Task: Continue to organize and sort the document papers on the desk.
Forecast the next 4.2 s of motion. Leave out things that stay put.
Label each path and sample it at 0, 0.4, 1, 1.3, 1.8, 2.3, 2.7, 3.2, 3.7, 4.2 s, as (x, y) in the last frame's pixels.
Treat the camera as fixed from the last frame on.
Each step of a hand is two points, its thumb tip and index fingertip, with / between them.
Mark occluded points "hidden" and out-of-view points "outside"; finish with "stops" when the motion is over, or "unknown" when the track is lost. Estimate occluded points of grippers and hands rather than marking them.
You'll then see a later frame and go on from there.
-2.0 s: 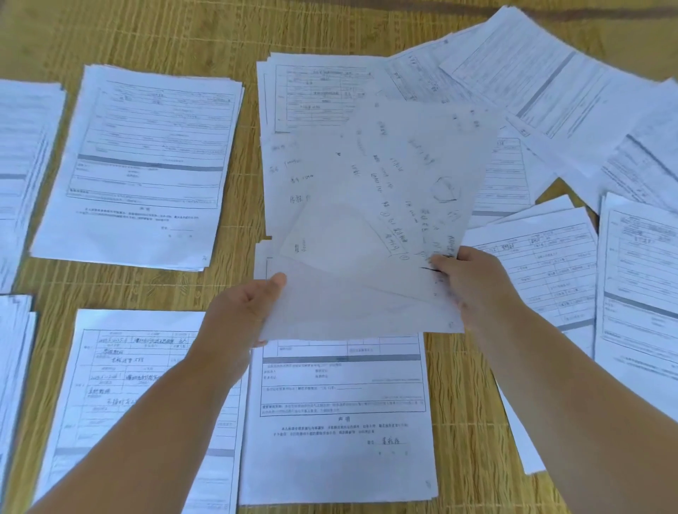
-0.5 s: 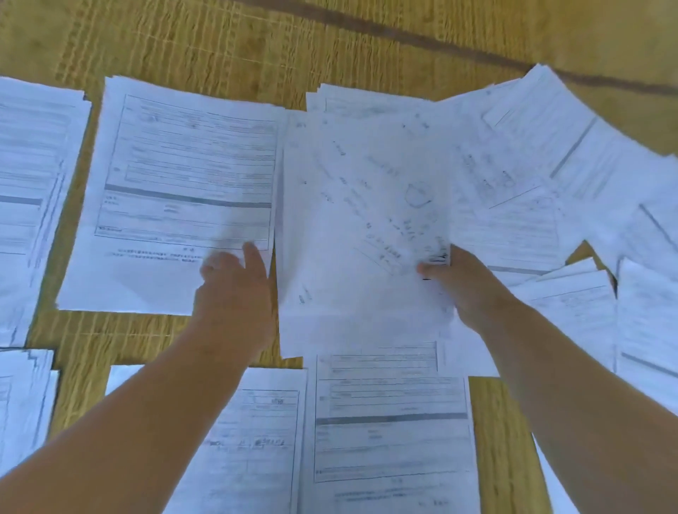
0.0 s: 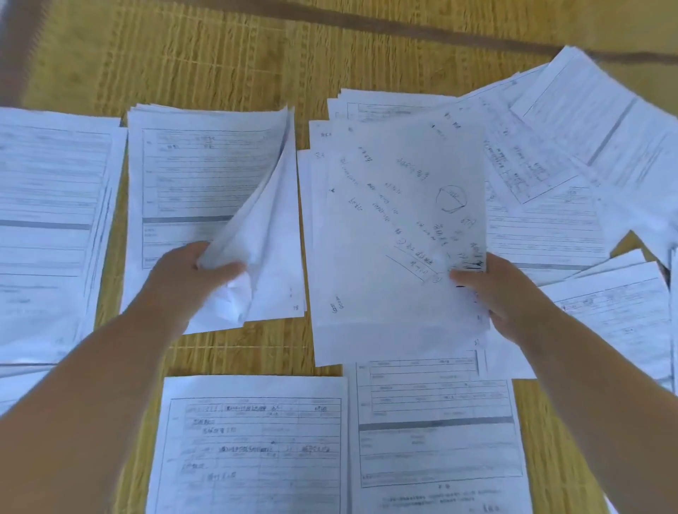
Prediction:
sheets with handwritten scribbles: (400, 233) (411, 214) (413, 223) (412, 232) (405, 235) (355, 242) (302, 234) (309, 258) (306, 266) (302, 255)
thick stack of printed forms: (212, 212) (209, 215) (213, 216) (206, 215) (200, 217) (207, 209) (212, 201) (232, 209) stops
left hand: (247, 263)/(240, 262) (249, 278)/(268, 253) (257, 301)/(287, 244) (252, 298)/(260, 268) (242, 292)/(235, 287) (226, 276)/(214, 288) (198, 275)/(229, 257) (295, 336)/(273, 299) (268, 289)/(268, 295) (270, 296)/(251, 296)
right hand: (449, 279)/(440, 265) (460, 271)/(449, 251) (459, 277)/(450, 257) (457, 284)/(446, 266) (450, 286)/(442, 267) (419, 271)/(402, 269) (348, 250)/(356, 270) (310, 252)/(343, 266) (319, 233)/(325, 272) (317, 261)/(315, 275)

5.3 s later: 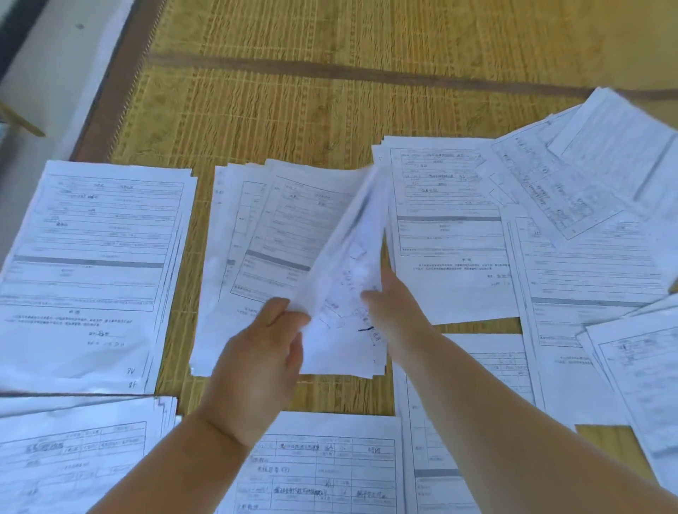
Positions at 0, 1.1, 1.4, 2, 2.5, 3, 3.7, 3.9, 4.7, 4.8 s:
thick stack of printed forms: (281, 260) (266, 257) stops
bunch of filled-in forms: (447, 223) (455, 223) (464, 219) (430, 211) (457, 268) (540, 365) outside outside outside outside
left hand: (307, 335)/(310, 327) (422, 246)/(406, 257) (422, 253)/(420, 249) (383, 280)/(383, 268) (390, 312)/(384, 300) (454, 397)/(449, 406) outside outside outside outside
right hand: (367, 293)/(361, 268) (537, 303)/(537, 275) (538, 301)/(532, 277) (555, 274)/(514, 297) (547, 360)/(532, 378) (665, 496)/(645, 513) outside outside outside outside

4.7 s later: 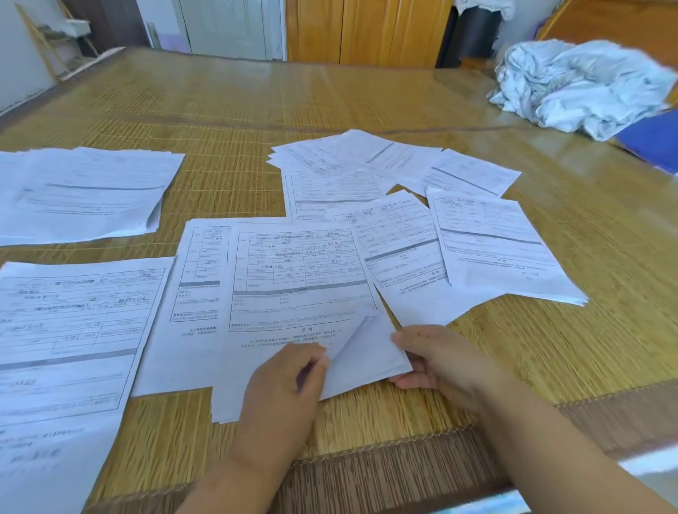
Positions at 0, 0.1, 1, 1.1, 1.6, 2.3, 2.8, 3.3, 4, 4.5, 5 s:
bunch of filled-in forms: (302, 302) (301, 301) (300, 300) (300, 301) (306, 304) (311, 305) (370, 207) (351, 239) (391, 212) (297, 197) (240, 188)
left hand: (326, 359)/(334, 371) (320, 354)/(323, 374) (318, 333)/(295, 373) (307, 329)/(289, 371) (369, 380)/(349, 355) (371, 386)/(363, 362) (287, 262)/(260, 220) (275, 288)/(277, 261) (280, 310)/(280, 297) unknown
right hand: (388, 334)/(376, 347) (386, 337)/(376, 347) (379, 337)/(375, 348) (378, 338)/(372, 348) (383, 339)/(374, 346) (381, 305)/(368, 329) (423, 279)/(409, 257) (407, 269)/(405, 242) (434, 250)/(426, 226) unknown

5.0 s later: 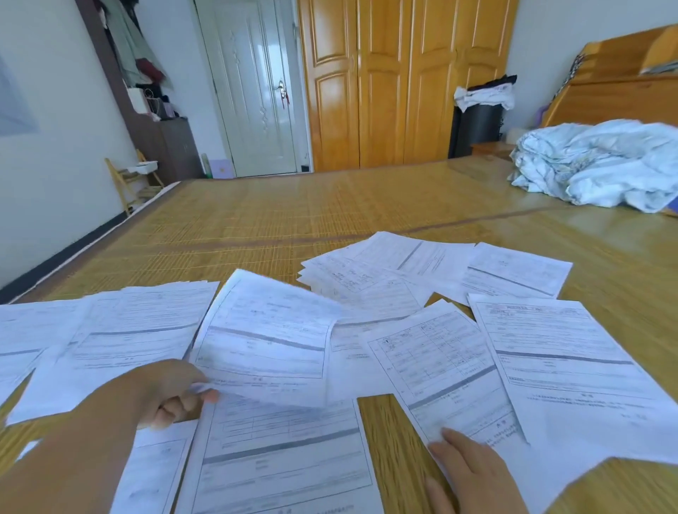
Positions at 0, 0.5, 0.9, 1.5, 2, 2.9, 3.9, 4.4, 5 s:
bunch of filled-in forms: (270, 339) (266, 317) (261, 313) stops
bunch of mostly blank forms: (456, 390) (456, 390) (456, 390) (526, 463) (515, 451) (368, 462) outside (271, 447) (216, 249)
left hand: (205, 391)/(209, 406) (212, 352)/(203, 356) (228, 346)/(225, 320) (458, 477)/(463, 478) (379, 480)/(393, 467) (239, 480)/(252, 477) (162, 509)/outside (190, 489)/(198, 494) (118, 381)/(156, 359)
right hand: (431, 462)/(430, 443) (425, 457)/(427, 439) (427, 472)/(424, 455) (491, 448)/(457, 437) (556, 441)/(536, 433) (486, 453)/(492, 481) (393, 499)/(379, 506) (386, 454)/(370, 453) (357, 329)/(336, 319)

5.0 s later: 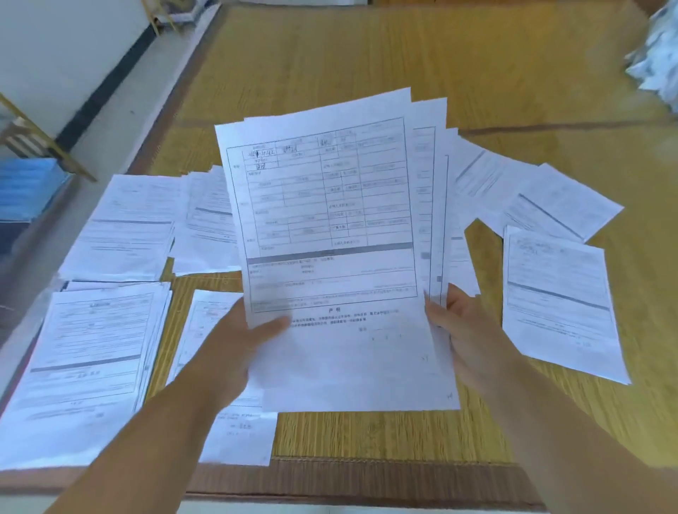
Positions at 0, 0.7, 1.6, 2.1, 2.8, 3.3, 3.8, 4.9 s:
thick stack of printed forms: (207, 220) (207, 220) (223, 213) (224, 216) (230, 220) (232, 220) (229, 217) (213, 217)
bunch of mostly blank forms: (339, 254) (357, 235) (320, 241) (294, 229) (294, 229) (294, 229) (294, 229) (285, 233)
left hand: (294, 323)/(292, 292) (249, 261)/(247, 246) (232, 235)/(232, 227) (234, 246)/(231, 246) (235, 255)/(237, 253) (235, 255)/(238, 252) (245, 261)/(245, 247) (225, 254)/(225, 250)
right hand: (415, 302)/(401, 288) (357, 239)/(372, 249) (335, 246)/(335, 241) (240, 240)/(249, 243) (264, 237)/(254, 246) (268, 258)/(263, 251) (257, 243)/(251, 241) (305, 258)/(321, 270)

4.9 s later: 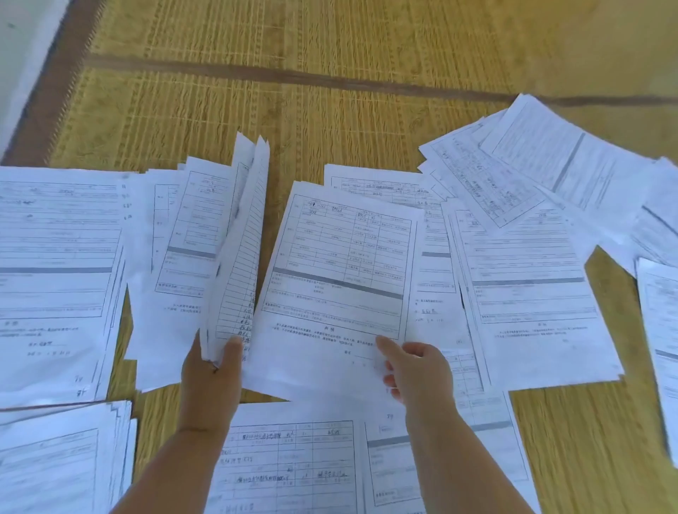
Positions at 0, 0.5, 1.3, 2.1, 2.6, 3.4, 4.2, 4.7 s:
thick stack of printed forms: (201, 260) (201, 262) (230, 266) (213, 251) stops
bunch of mostly blank forms: (334, 288) (336, 286) (233, 130) (195, 116) stops
thin bunch of signed forms: (661, 350) (661, 350) (661, 350) (661, 350) (661, 350) (661, 350) outside outside
left hand: (236, 336)/(235, 329) (231, 340)/(228, 328) (231, 346)/(239, 306) (271, 351)/(276, 288) (502, 447)/(502, 407) (616, 404)/(571, 356) outside outside
right hand: (377, 337)/(395, 347) (372, 352)/(371, 351) (278, 170)/(270, 171) (545, 355)/(523, 340) (658, 479)/(639, 442) outside outside outside

